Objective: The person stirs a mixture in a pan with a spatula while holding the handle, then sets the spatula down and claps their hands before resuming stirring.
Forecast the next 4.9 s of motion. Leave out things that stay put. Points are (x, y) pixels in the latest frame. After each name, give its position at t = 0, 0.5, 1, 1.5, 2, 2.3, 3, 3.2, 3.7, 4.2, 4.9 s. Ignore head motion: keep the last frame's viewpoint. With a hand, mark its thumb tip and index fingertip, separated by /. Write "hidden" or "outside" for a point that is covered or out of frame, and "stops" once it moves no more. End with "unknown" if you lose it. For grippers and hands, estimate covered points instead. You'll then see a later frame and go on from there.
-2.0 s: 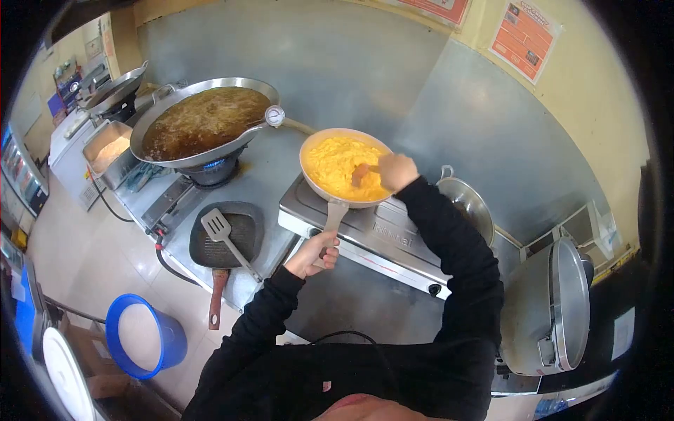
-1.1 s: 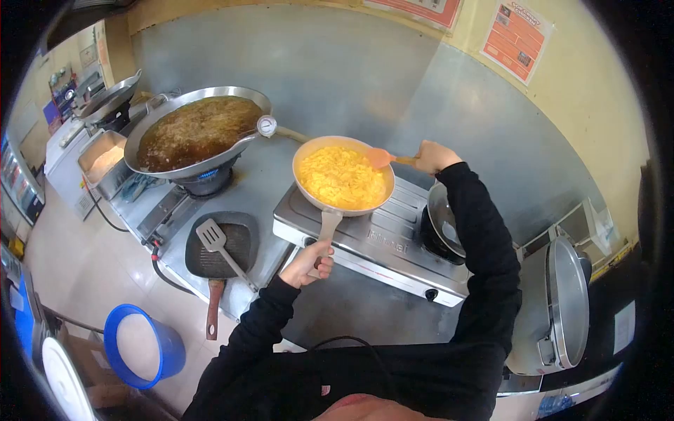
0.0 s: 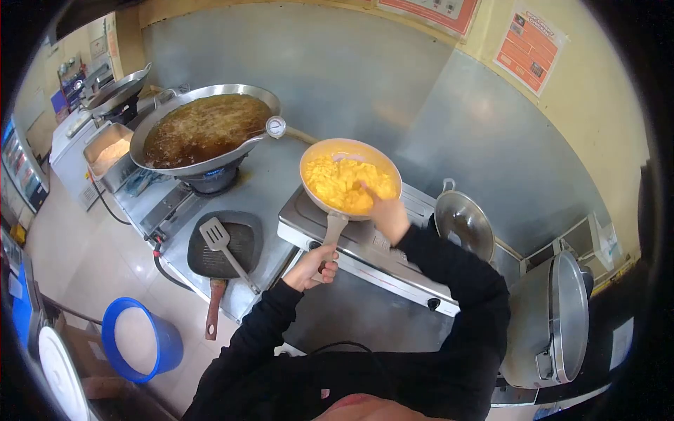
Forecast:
orange spatula with wooden handle: (370, 194) (361, 202) (400, 175) (373, 170) (376, 212) (380, 170) (381, 169) (393, 168) (377, 177) (384, 208) (377, 208)
right hand: (376, 209)/(372, 194) (372, 211)/(366, 202) (415, 176)/(422, 173) (382, 176)/(386, 176) (393, 232)/(382, 209) (400, 175)/(395, 170) (395, 171)/(394, 167) (415, 169)/(414, 165) (395, 185)/(391, 181) (409, 209)/(408, 206) (405, 211)/(395, 203)

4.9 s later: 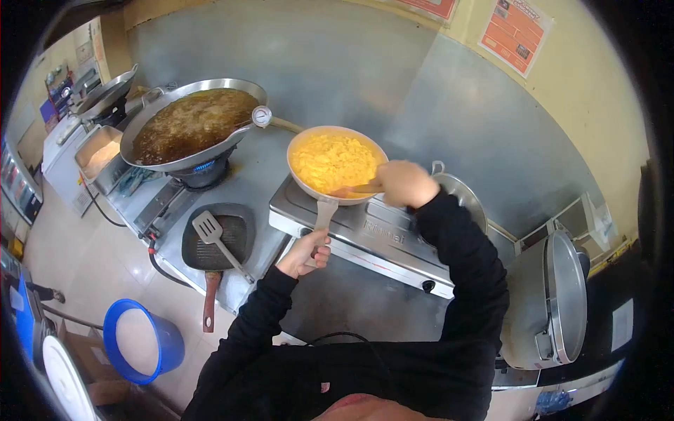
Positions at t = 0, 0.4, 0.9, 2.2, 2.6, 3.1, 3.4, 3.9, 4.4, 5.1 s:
orange spatula with wooden handle: (363, 189) (350, 166) (349, 162) (385, 177) (368, 153) (389, 164) (382, 158) (361, 167) (359, 164) (367, 183)
right hand: (391, 191)/(381, 184) (360, 167)/(370, 167) (366, 170)/(363, 165) (409, 176)/(404, 173) (382, 152)/(383, 150) (409, 167)/(411, 165) (384, 160)/(399, 166) (382, 180)/(360, 158) (374, 169)/(364, 161) (380, 190)/(382, 192)

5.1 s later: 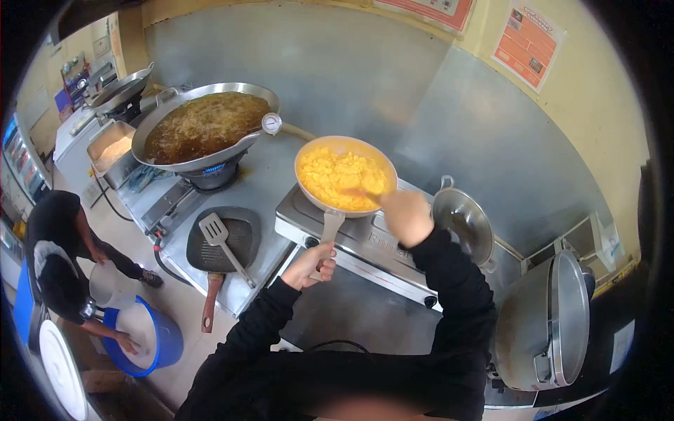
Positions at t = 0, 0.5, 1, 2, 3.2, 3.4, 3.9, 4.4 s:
orange spatula with wooden handle: (372, 196) (371, 190) (366, 164) (399, 179) (363, 176) (365, 190) (374, 189) (367, 187)
right hand: (385, 204)/(387, 206) (386, 195)/(381, 192) (388, 176)/(382, 170) (411, 181)/(425, 182) (385, 186)/(363, 172) (385, 204)/(381, 196) (394, 202)/(393, 200) (380, 194)/(382, 189)

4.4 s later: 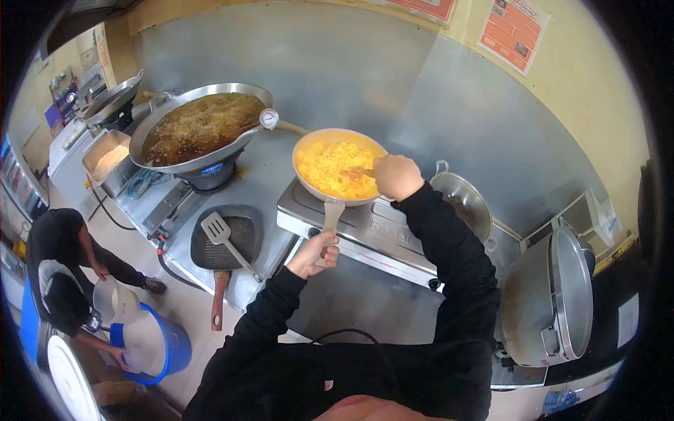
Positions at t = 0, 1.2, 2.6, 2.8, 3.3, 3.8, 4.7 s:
orange spatula with wooden handle: (366, 173) (352, 162) (384, 169) (380, 177) (387, 156) (378, 158) (363, 164)
right hand: (379, 178)/(380, 174) (357, 159)/(370, 158) (402, 169)/(404, 164) (406, 178)/(404, 175) (402, 155)/(407, 149) (375, 159)/(390, 165) (377, 168)/(371, 161)

